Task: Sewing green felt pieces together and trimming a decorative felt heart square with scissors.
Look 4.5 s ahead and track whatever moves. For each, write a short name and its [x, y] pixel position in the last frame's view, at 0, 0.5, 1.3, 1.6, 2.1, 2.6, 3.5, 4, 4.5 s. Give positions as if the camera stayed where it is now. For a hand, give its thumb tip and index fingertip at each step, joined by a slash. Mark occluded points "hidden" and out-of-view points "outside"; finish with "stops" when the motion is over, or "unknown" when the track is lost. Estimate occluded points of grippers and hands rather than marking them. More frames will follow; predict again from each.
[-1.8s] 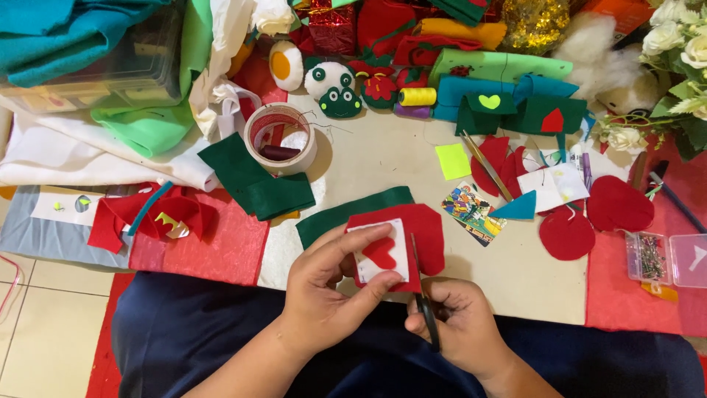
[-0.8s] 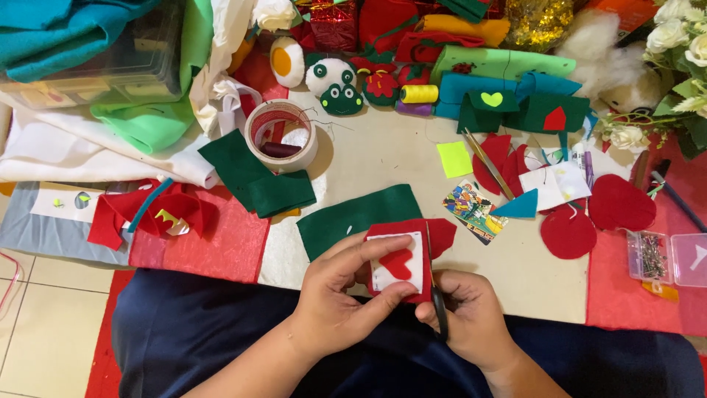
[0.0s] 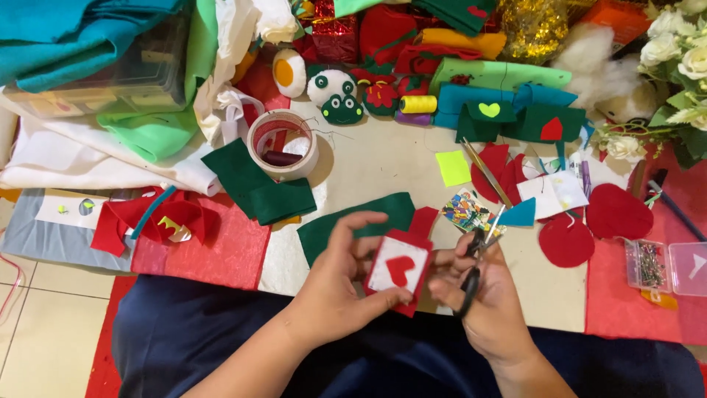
red and white felt heart square: [399, 270] [414, 248] [412, 251] [407, 254] [405, 272] [357, 245] [370, 253] [370, 252] [377, 261]
black-handled scissors: [477, 260] [499, 266] [495, 269] [482, 276] [497, 272] [409, 308] [417, 312] [416, 310] [421, 309]
left hand: [410, 297]/[385, 225] [404, 283]/[397, 219] [417, 311]/[391, 236] [398, 278]/[371, 235] [409, 293]/[423, 281] [377, 267]/[354, 222] [391, 275]/[372, 233] [389, 273]/[370, 231] [397, 282]/[383, 240]
right hand: [432, 286]/[458, 254] [440, 275]/[446, 252] [437, 277]/[472, 255] [427, 290]/[448, 262] [436, 279]/[476, 259] [382, 322]/[395, 324] [390, 326]/[408, 333] [389, 330]/[412, 336] [400, 327]/[414, 332]

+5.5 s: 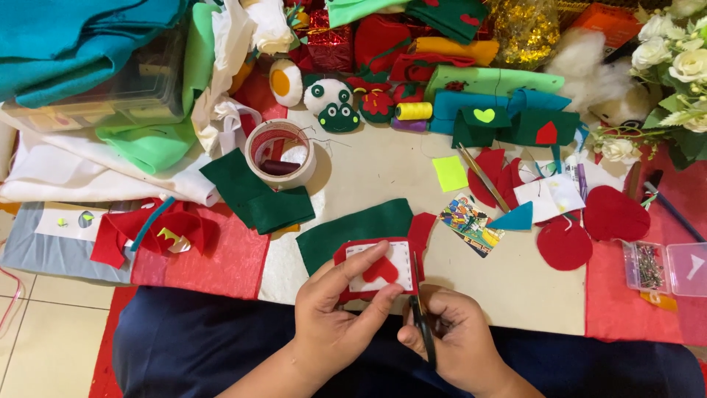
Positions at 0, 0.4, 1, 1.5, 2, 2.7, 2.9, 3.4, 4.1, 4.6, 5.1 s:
red and white felt heart square: [377, 269] [382, 273] [389, 278] [389, 278] [398, 280] [405, 272] [365, 259] [363, 267] [369, 270] [376, 272] [382, 276]
black-handled scissors: [420, 310] [426, 310] [430, 311] [430, 310] [498, 282] [475, 290] [452, 298] [419, 320] [424, 316] [423, 321] [429, 319]
left hand: [396, 289]/[381, 247] [403, 296]/[388, 253] [408, 300]/[395, 260] [410, 300]/[395, 259] [412, 308]/[352, 220] [410, 303]/[416, 264] [383, 287]/[366, 243] [384, 296]/[367, 245] [390, 300]/[369, 241] [395, 302]/[377, 244] [400, 307]/[385, 248]
right hand: [398, 329]/[417, 336] [402, 326]/[416, 332] [408, 325]/[403, 315] [411, 324]/[405, 316] [451, 299]/[463, 267] [422, 304]/[450, 278] [421, 323]/[429, 306] [394, 345]/[417, 346] [398, 340]/[416, 342] [397, 343]/[415, 345] [402, 337]/[406, 329]

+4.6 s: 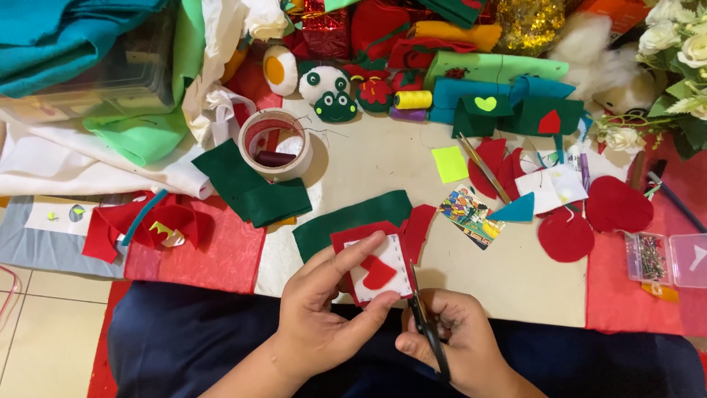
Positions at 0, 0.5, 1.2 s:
red and white felt heart square: [374, 266] [381, 270] [395, 307]
black-handled scissors: [423, 315] [429, 313] [484, 278]
left hand: [394, 297]/[376, 237] [400, 302]/[384, 242] [398, 339]/[392, 233]
right hand: [397, 337]/[415, 339] [401, 332]/[405, 323] [428, 297]/[458, 266]

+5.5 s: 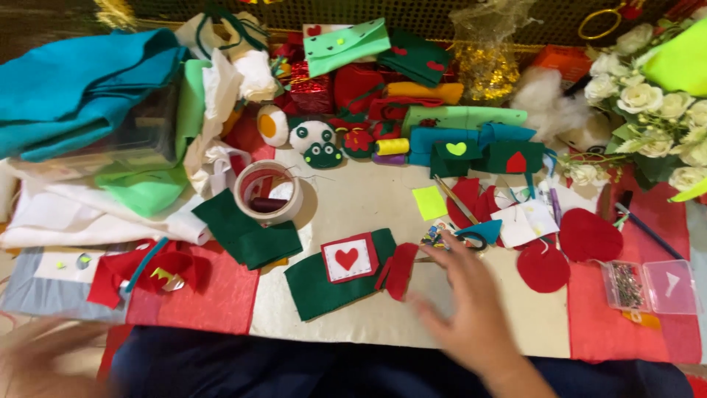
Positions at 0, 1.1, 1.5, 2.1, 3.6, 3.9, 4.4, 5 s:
red and white felt heart square: [349, 259] [359, 254] [346, 259] [385, 277] [364, 281] [366, 282] [363, 287] [361, 286]
black-handled scissors: [453, 243] [468, 268] [465, 276] [488, 283] [400, 342] stops
right hand: [410, 299]/[425, 250] [463, 292]/[495, 262] [468, 296]/[490, 276] [446, 307]/[514, 260] [380, 353]/[378, 333] [385, 350]/[383, 338] [388, 358]/[381, 339] [385, 358]/[396, 361]

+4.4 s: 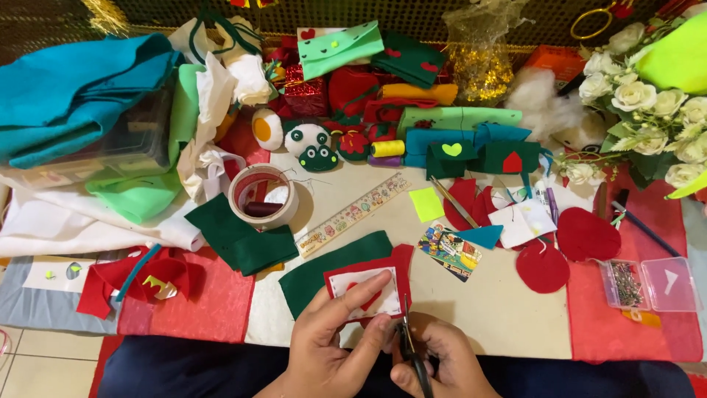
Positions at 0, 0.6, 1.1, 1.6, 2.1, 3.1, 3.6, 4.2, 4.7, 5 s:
red and white felt heart square: [365, 292] [362, 291] [367, 297] [368, 299] [375, 306] [387, 313] [391, 314] [410, 302] [388, 306] [399, 275]
black-handled scissors: [411, 348] [408, 347] [410, 346] [411, 344] [416, 343] [425, 343] [444, 321] [478, 318] [475, 303] [477, 290]
left hand: [386, 317]/[382, 274] [382, 315]/[377, 272] [387, 321]/[383, 280] [387, 322]/[385, 282] [394, 329]/[393, 290] [402, 337]/[406, 297] [400, 338]/[394, 296] [413, 349]/[420, 301] [392, 326]/[395, 281] [400, 336]/[397, 297]
right hand: [391, 365]/[384, 345] [387, 365]/[399, 368] [392, 366]/[400, 365] [391, 367]/[403, 369] [396, 364]/[382, 340] [406, 361]/[389, 332] [426, 337]/[424, 317] [414, 322]/[459, 295] [428, 320]/[448, 292] [422, 295]/[462, 268]

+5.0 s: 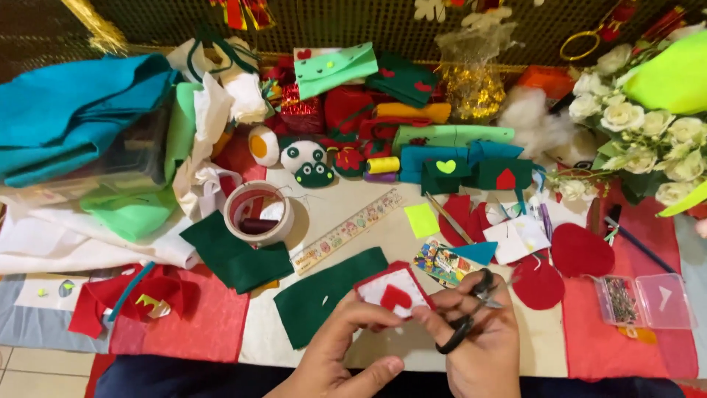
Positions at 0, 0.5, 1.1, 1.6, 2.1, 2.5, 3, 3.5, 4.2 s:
red and white felt heart square: [394, 295] [333, 293] [338, 303] [340, 304] [342, 304] [342, 305] [341, 306] [349, 311] [361, 318]
black-handled scissors: [473, 310] [403, 349] [403, 363] [404, 362] [405, 361] [405, 358] [407, 357] [406, 355] [435, 338]
left hand: [395, 360]/[392, 319] [354, 316]/[341, 280] [361, 328]/[348, 291] [364, 328]/[351, 292] [363, 328]/[351, 292] [362, 329]/[349, 293] [362, 329]/[350, 295] [367, 334]/[359, 300] [378, 344]/[357, 300]
right hand: [418, 315]/[457, 287] [378, 369]/[394, 363] [378, 381]/[396, 380] [379, 378]/[401, 382] [379, 378]/[402, 382] [376, 379]/[401, 380] [379, 377]/[405, 380] [379, 376]/[404, 378] [405, 354]/[419, 347]

